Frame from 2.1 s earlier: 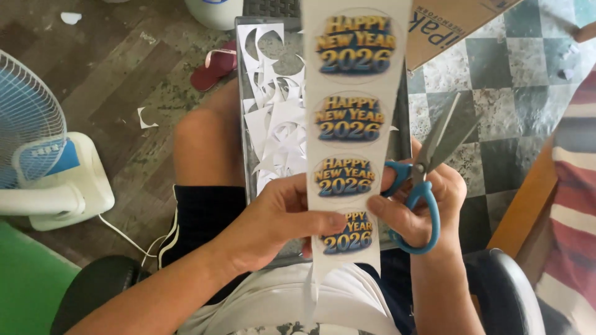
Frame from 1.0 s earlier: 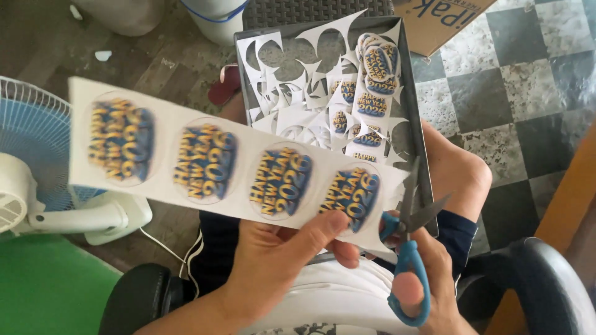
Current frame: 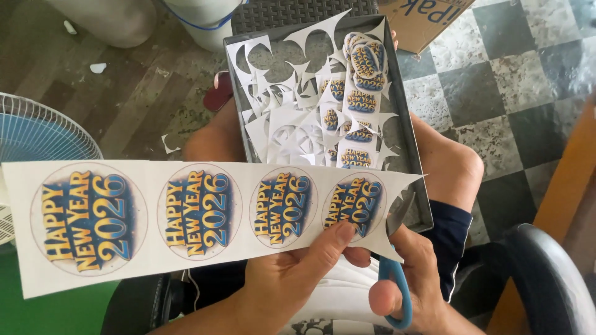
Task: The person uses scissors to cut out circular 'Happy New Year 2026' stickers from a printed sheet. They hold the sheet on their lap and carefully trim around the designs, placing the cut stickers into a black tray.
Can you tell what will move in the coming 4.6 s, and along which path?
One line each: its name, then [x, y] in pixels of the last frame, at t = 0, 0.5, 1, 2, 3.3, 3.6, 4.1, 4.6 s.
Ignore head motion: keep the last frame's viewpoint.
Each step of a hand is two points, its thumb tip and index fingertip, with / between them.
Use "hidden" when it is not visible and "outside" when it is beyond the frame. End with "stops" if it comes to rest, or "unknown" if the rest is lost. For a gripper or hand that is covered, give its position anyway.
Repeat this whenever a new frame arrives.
blue-handled scissors: [391, 261] [390, 266] [389, 266] [392, 252] [393, 245] [391, 242] stops
Happy New Year 2026 sticker strip: [223, 214] [225, 219] [225, 219] [219, 241] [213, 210] [220, 208] [217, 202] [217, 184]
left hand: [349, 233]/[353, 215] [345, 237]/[355, 224] [344, 238]/[358, 225] [343, 242]/[356, 241] [334, 237]/[338, 253] [344, 243]/[334, 270] [341, 244]/[340, 259] [336, 245]/[333, 260]
right hand: [387, 300]/[353, 232] [385, 309]/[357, 249] [383, 295]/[368, 250] [394, 308]/[369, 253] [377, 282]/[372, 262] [389, 304]/[359, 229] [403, 302]/[377, 240] [402, 307]/[390, 271]

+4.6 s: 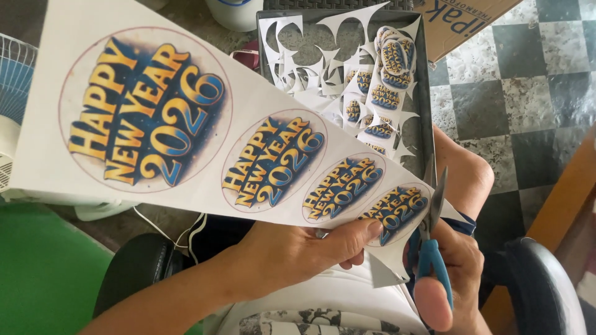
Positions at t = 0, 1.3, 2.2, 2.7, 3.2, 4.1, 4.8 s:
blue-handled scissors: [426, 233] [421, 236] [437, 164] [400, 228] [392, 228] [392, 235] [401, 241]
Happy New Year 2026 sticker strip: [256, 154] [285, 128] [353, 115] [356, 121] [355, 124] [358, 122] [377, 133]
left hand: [374, 229]/[367, 245] [360, 227]/[356, 227] [365, 197]/[369, 156] [362, 204]/[363, 177] [362, 208]/[364, 195] [360, 209]/[360, 194] [364, 224]/[368, 206]
right hand: [440, 296]/[412, 264] [440, 291]/[419, 276] [386, 187]/[390, 192] [421, 285]/[373, 244] [406, 282]/[368, 251] [407, 288]/[372, 253] [417, 301]/[381, 254]

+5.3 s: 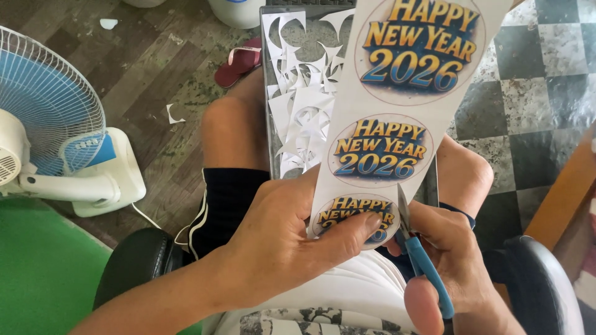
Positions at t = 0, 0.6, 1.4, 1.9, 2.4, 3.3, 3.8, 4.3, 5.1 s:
blue-handled scissors: [407, 234] [406, 234] [400, 235] [396, 241] [397, 240] [393, 230] [385, 227] [386, 227] [385, 190]
Happy New Year 2026 sticker strip: [391, 126] [399, 129] [417, 129] [424, 138] [423, 145] [422, 184] [413, 180] [408, 193] [426, 154]
left hand: [369, 218]/[375, 203] [365, 222]/[373, 211] [361, 223]/[375, 225] [358, 229]/[363, 234] [359, 229]/[345, 239] [347, 204]/[338, 222] [345, 207]/[337, 228] [346, 208]/[305, 231] [345, 197]/[315, 196]
right hand: [433, 298]/[393, 250] [439, 301]/[390, 244] [426, 302]/[402, 247] [423, 312]/[407, 257] [423, 308]/[416, 259] [419, 289]/[396, 253] [406, 292]/[405, 254] [412, 292]/[400, 254] [418, 242]/[370, 223]

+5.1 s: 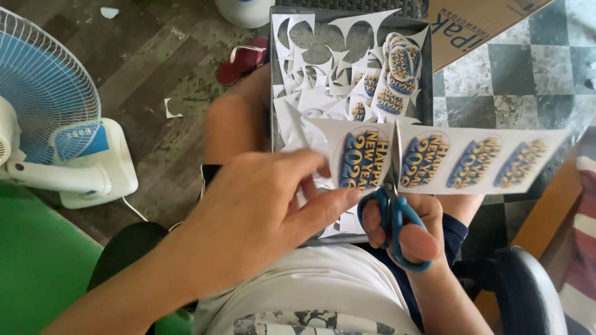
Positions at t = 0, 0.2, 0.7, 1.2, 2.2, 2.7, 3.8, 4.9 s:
blue-handled scissors: [391, 194] [380, 198] [368, 204] [376, 211] [381, 211] [381, 212] [380, 210] [372, 209]
Happy New Year 2026 sticker strip: [433, 160] [431, 169] [406, 171] [394, 171] [373, 184] [362, 186] [343, 186] [335, 183]
left hand: [355, 197]/[323, 196] [369, 171]/[363, 155] [346, 157]/[347, 166] [356, 169]/[343, 181] [354, 175]/[333, 202] [357, 186]/[350, 198] [358, 188]/[357, 204] [350, 189]/[319, 209]
right hand: [424, 245]/[373, 226] [410, 245]/[364, 236] [378, 231]/[348, 238] [387, 248]/[352, 237] [384, 261]/[361, 233] [389, 270]/[368, 234] [398, 273]/[378, 241] [386, 269]/[368, 232]

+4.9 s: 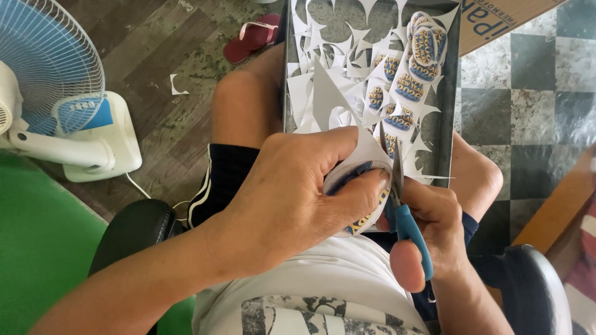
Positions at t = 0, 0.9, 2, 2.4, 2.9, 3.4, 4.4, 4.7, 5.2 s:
Happy New Year 2026 sticker strip: [363, 169] [362, 159] [368, 157] [364, 157] [362, 163] [361, 169] [369, 155] [371, 164] [372, 168]
left hand: [380, 177]/[344, 197] [380, 169]/[332, 191] [388, 174]/[391, 178] [375, 167]/[361, 189] [371, 176]/[357, 196] [366, 183]/[344, 199] [393, 174]/[398, 175] [398, 183]/[403, 181] [393, 183]/[405, 181]
right hand: [413, 264]/[386, 223] [409, 259]/[377, 219] [420, 260]/[378, 226] [404, 259]/[376, 218] [409, 263]/[380, 221] [402, 276]/[398, 238] [406, 264]/[376, 233] [418, 270]/[388, 222] [415, 269]/[382, 220]

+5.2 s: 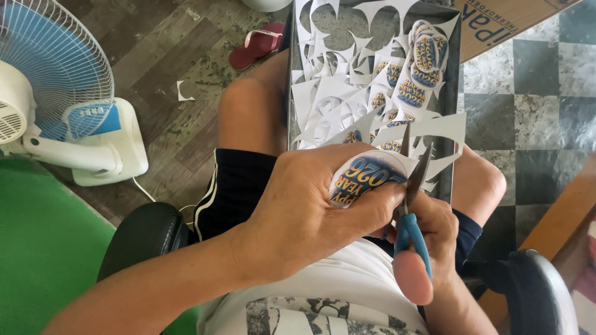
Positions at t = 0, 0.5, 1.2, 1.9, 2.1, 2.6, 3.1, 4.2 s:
blue-handled scissors: [405, 205] [403, 208] [399, 206] [402, 208] [401, 207] [397, 207] [395, 209] [395, 212]
Happy New Year 2026 sticker strip: [374, 172] [369, 173] [368, 176] [366, 176] [366, 170] [366, 176] [363, 177] [359, 183]
left hand: [394, 187]/[406, 185] [386, 190]/[384, 217] [386, 190]/[394, 196] [381, 194]/[386, 209] [393, 183]/[400, 196] [389, 189]/[389, 197] [379, 192]/[381, 203] [380, 200]/[377, 215]
right hand: [417, 271]/[384, 224] [416, 277]/[391, 236] [411, 273]/[398, 231] [412, 275]/[393, 240] [410, 274]/[392, 234] [414, 272]/[390, 235] [411, 276]/[392, 242] [406, 281]/[395, 240]

